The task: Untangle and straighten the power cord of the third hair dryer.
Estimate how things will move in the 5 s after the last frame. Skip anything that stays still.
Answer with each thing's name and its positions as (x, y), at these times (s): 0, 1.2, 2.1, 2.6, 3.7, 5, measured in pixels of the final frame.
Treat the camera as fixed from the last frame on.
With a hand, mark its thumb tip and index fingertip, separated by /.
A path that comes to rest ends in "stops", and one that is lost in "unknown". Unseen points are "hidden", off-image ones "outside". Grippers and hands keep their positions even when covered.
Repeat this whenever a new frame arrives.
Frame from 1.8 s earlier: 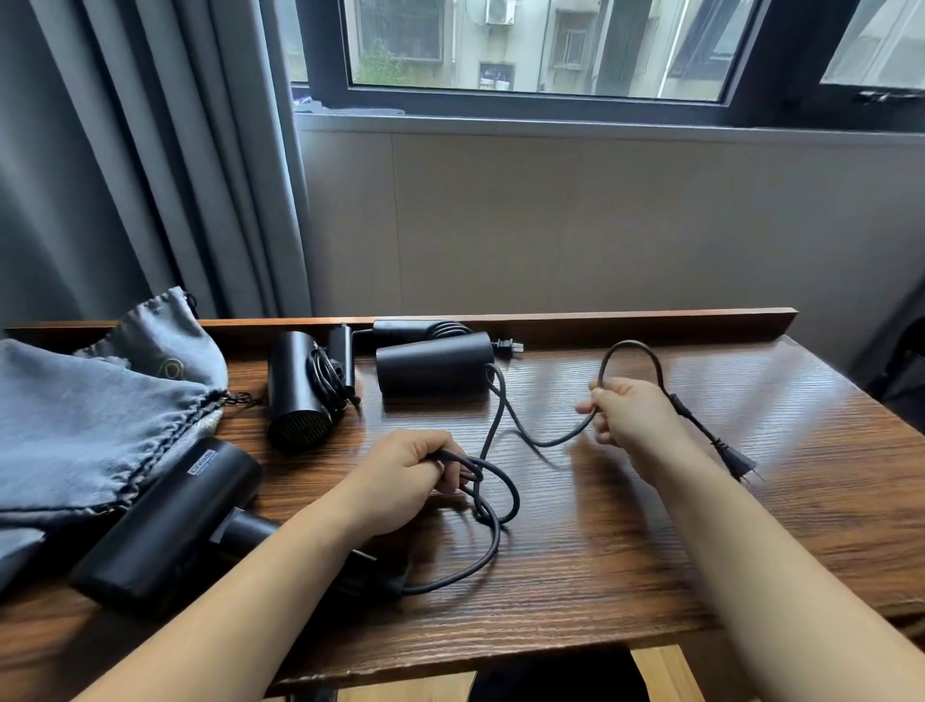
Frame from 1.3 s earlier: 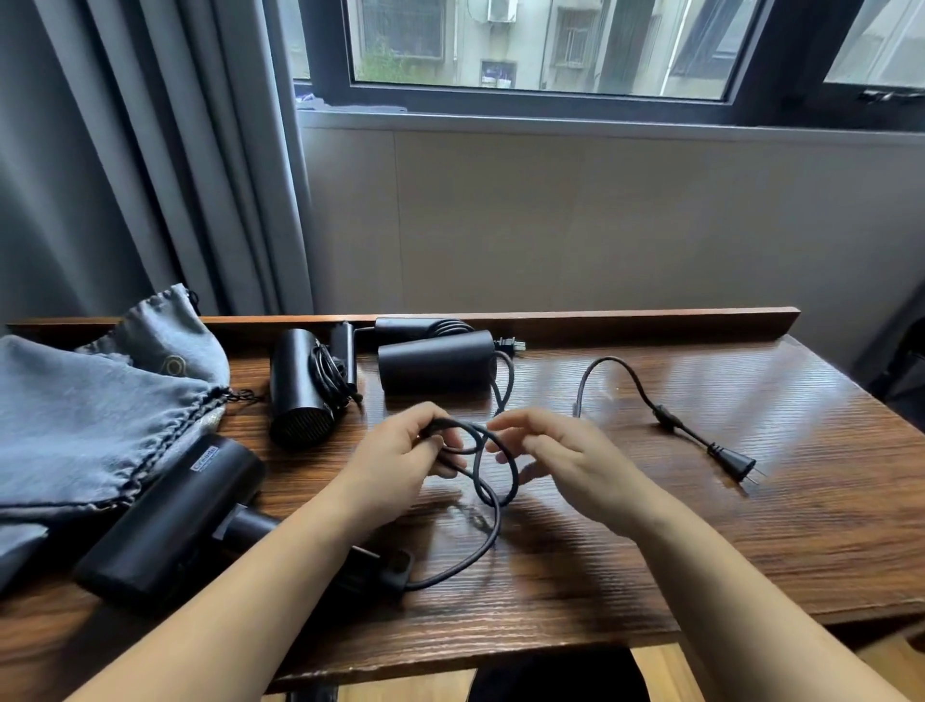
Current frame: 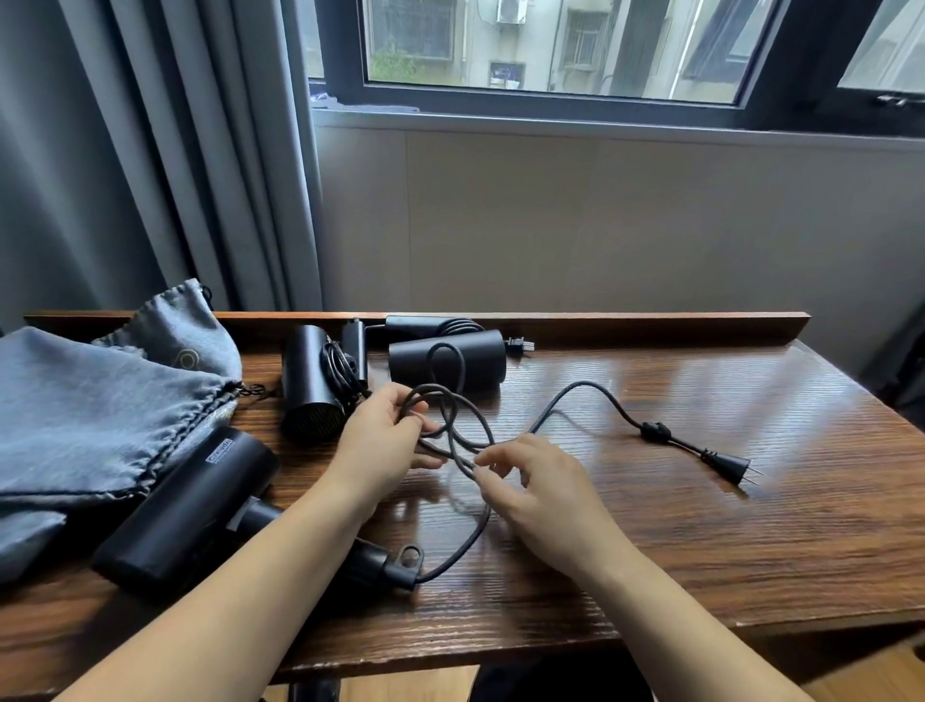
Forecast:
black power cord with plug: (465, 441) (481, 455) (482, 486) (497, 469) (496, 467) (492, 454)
left hand: (411, 417)/(425, 412) (407, 433)/(430, 415) (430, 461)/(462, 452) (417, 452)/(453, 450) (431, 447)/(472, 424) (414, 421)/(443, 414)
right hand: (473, 469)/(470, 462) (533, 435)/(510, 472) (504, 467)/(458, 432) (565, 346)/(564, 371) (475, 423)/(480, 434) (518, 442)/(524, 450)

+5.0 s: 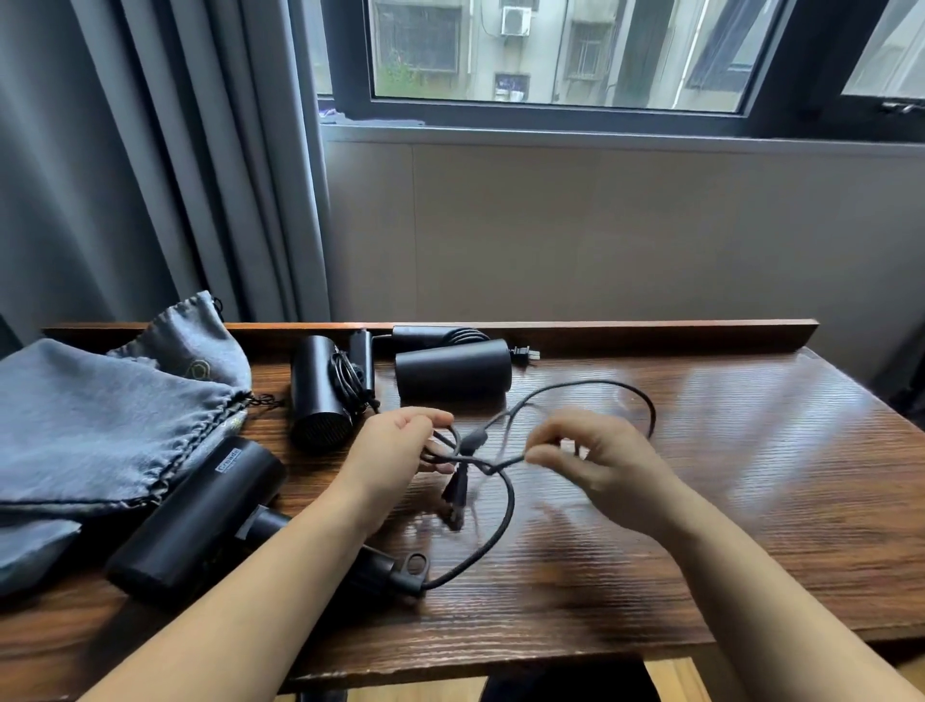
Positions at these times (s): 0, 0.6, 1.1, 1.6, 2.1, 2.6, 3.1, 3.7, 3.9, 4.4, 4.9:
black power cord with plug: (499, 463) (518, 493) (529, 513) (526, 474) (502, 433) (508, 454) (525, 506) (517, 509) (513, 524) (525, 490) (516, 524)
left hand: (421, 431)/(450, 423) (464, 415)/(458, 431) (444, 414)/(459, 431) (452, 393)/(438, 433) (434, 402)/(456, 403) (468, 443)/(490, 419) (485, 461)/(493, 465) (472, 443)/(482, 448) (481, 455)/(487, 460) (471, 439)/(482, 442) (479, 450)/(485, 453)
right hand: (524, 451)/(530, 459) (529, 435)/(512, 424) (572, 389)/(562, 399) (564, 405)/(556, 390) (527, 424)/(523, 439) (485, 452)/(504, 450) (499, 450)/(484, 420) (556, 449)/(581, 421) (531, 452)/(470, 403) (592, 402)/(610, 432) (533, 441)/(492, 419)

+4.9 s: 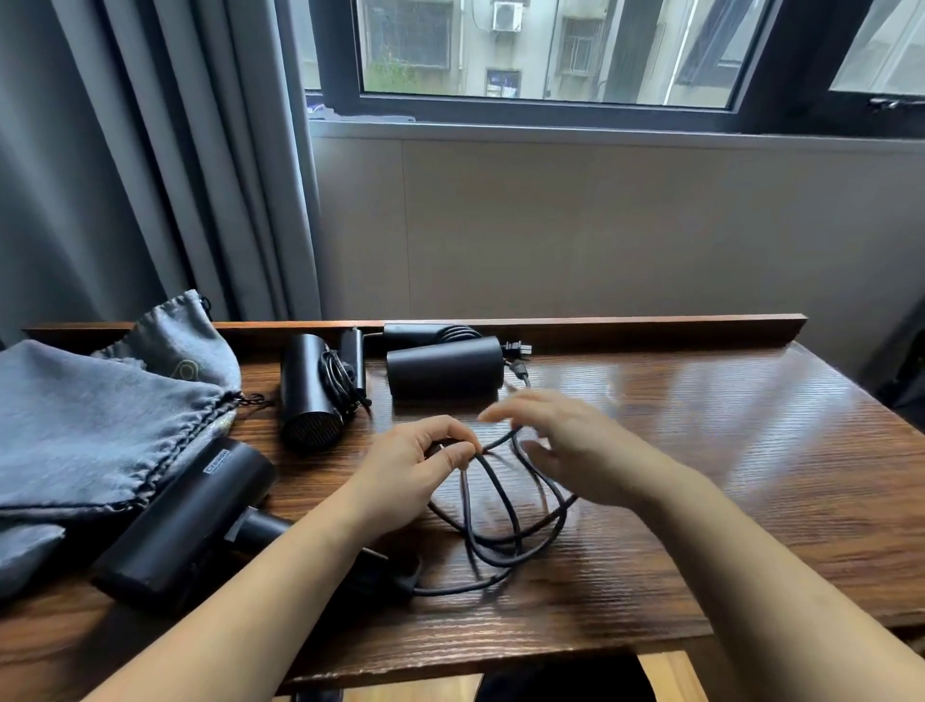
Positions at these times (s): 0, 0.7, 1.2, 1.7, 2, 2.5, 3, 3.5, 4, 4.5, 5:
black power cord with plug: (509, 521) (528, 508) (503, 441) (510, 425) (531, 474) (538, 478) (497, 454) (491, 460) (461, 477) (491, 435) (504, 423)
left hand: (471, 447)/(477, 451) (522, 480)/(507, 469) (454, 407)/(469, 418) (467, 427)/(490, 456) (420, 391)/(450, 443) (473, 481)/(457, 488) (449, 381)/(461, 399) (415, 346)/(417, 359) (323, 350)/(334, 352) (330, 385)/(332, 364) (403, 383)/(395, 355)
right hand: (525, 438)/(484, 416) (579, 448)/(562, 440) (546, 439)/(547, 440) (645, 355)/(636, 370) (650, 345)/(656, 368) (617, 316)/(593, 325) (491, 447)/(475, 439) (501, 493)/(468, 436) (503, 540)/(499, 499) (622, 430)/(645, 434) (532, 421)/(533, 431)

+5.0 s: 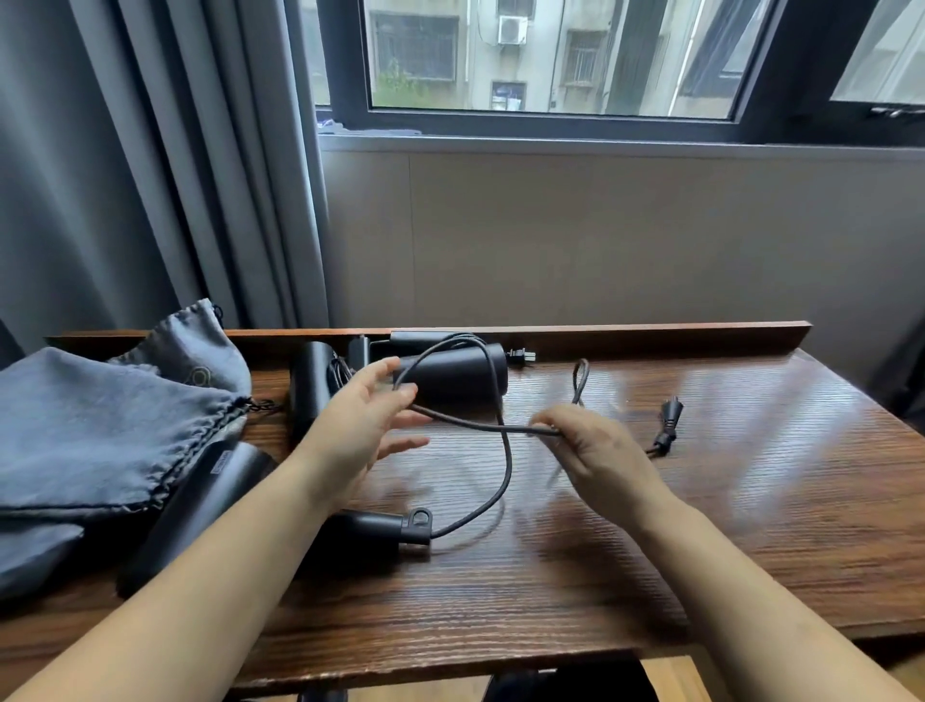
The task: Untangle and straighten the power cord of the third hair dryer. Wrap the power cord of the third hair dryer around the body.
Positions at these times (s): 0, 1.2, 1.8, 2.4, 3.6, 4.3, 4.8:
black folding hair dryer: (217, 507) (300, 489) (374, 505) (393, 479) (398, 430) (463, 489) (451, 507)
black power cord with plug: (506, 427) (618, 421) stops
left hand: (408, 389)/(401, 361) (451, 482)/(443, 460) (404, 462)/(374, 401) (418, 460)/(402, 420) (397, 389)/(386, 376) (412, 487)/(449, 419) (450, 465)/(471, 459)
right hand: (534, 426)/(535, 436) (468, 524)/(465, 479) (459, 532)/(468, 475) (484, 519)/(499, 477) (459, 488)/(456, 451) (537, 438)/(530, 389) (541, 426)/(536, 376)

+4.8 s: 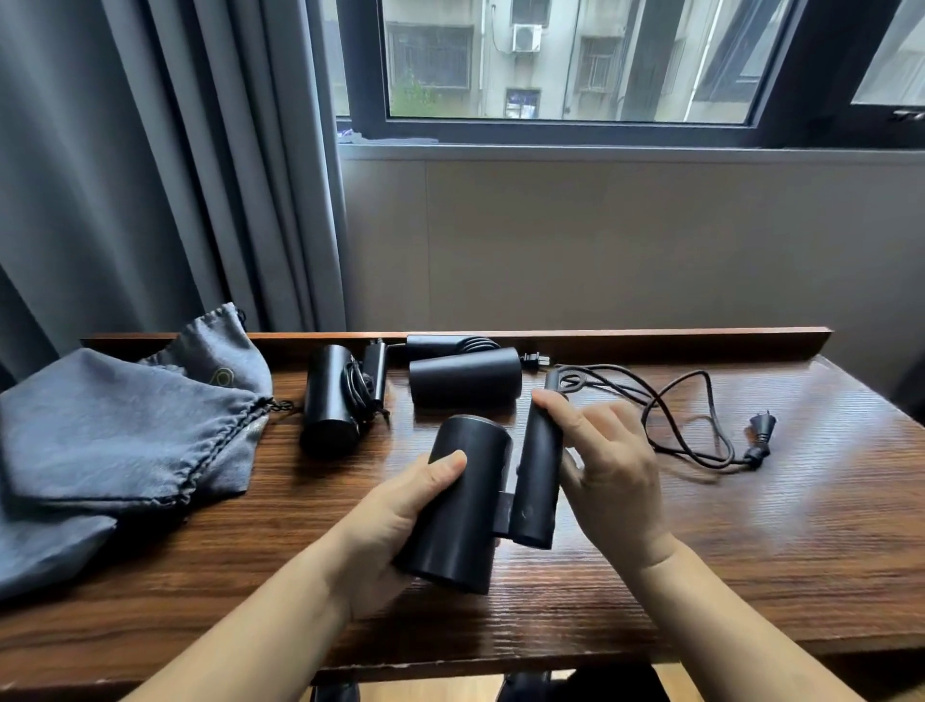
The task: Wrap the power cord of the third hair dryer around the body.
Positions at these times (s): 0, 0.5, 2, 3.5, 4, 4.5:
black folding hair dryer: (473, 499) (425, 459) (422, 474) (437, 459) (404, 384) (444, 474)
black power cord with plug: (653, 405) (642, 424) (588, 477) (574, 474) (553, 449) (572, 471)
left hand: (467, 464)/(487, 460) (411, 418)/(469, 431) (414, 453)/(450, 452) (433, 441)/(464, 428) (391, 345)/(396, 349) (463, 474)/(471, 420)
right hand: (556, 428)/(552, 378) (568, 429)/(564, 422) (548, 444)/(562, 458) (544, 402)/(563, 430) (495, 485)/(485, 482) (517, 467)/(555, 447)

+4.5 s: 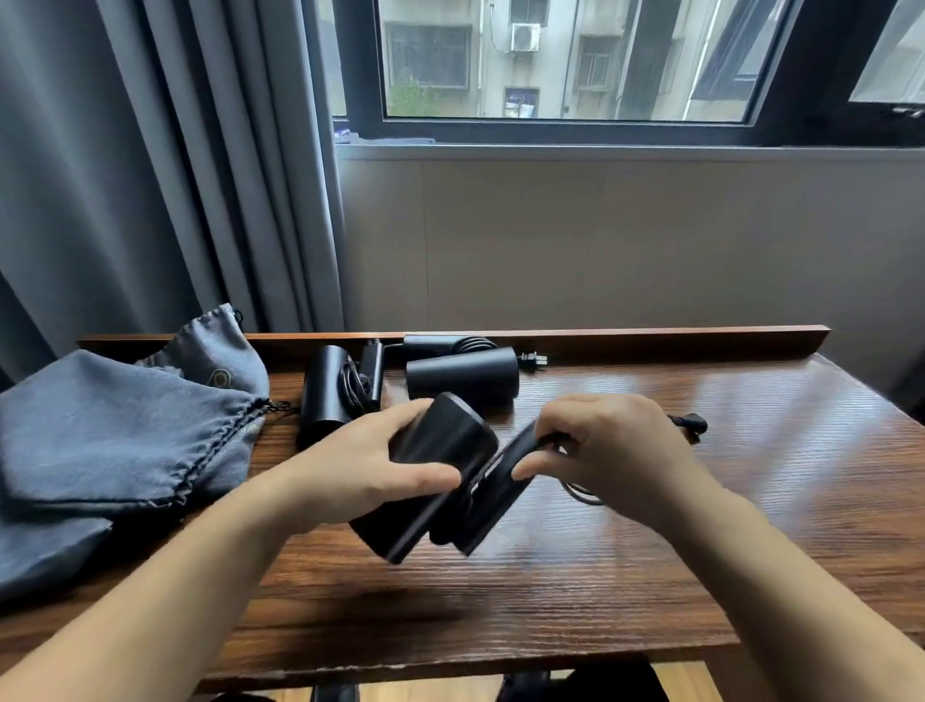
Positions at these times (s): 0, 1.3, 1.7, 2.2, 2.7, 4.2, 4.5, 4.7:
black folding hair dryer: (439, 475) (446, 413) (435, 524) (436, 391) (460, 404) (399, 364) (419, 396) (435, 437)
black power cord with plug: (567, 470) (501, 482) (551, 452) (530, 453) (495, 501) (482, 497) (496, 475) (527, 457)
left hand: (458, 475)/(466, 420) (473, 428)/(445, 368) (451, 520)/(471, 461) (414, 346)/(461, 358) (481, 440)/(438, 344) (390, 334)/(385, 330) (444, 397)/(410, 342) (459, 455)/(446, 382)
right hand: (513, 467)/(551, 447) (506, 478)/(511, 479) (539, 468)/(574, 446) (509, 454)/(516, 470) (493, 498)/(503, 500) (467, 536)/(499, 539) (522, 476)/(518, 484) (547, 438)/(536, 438)

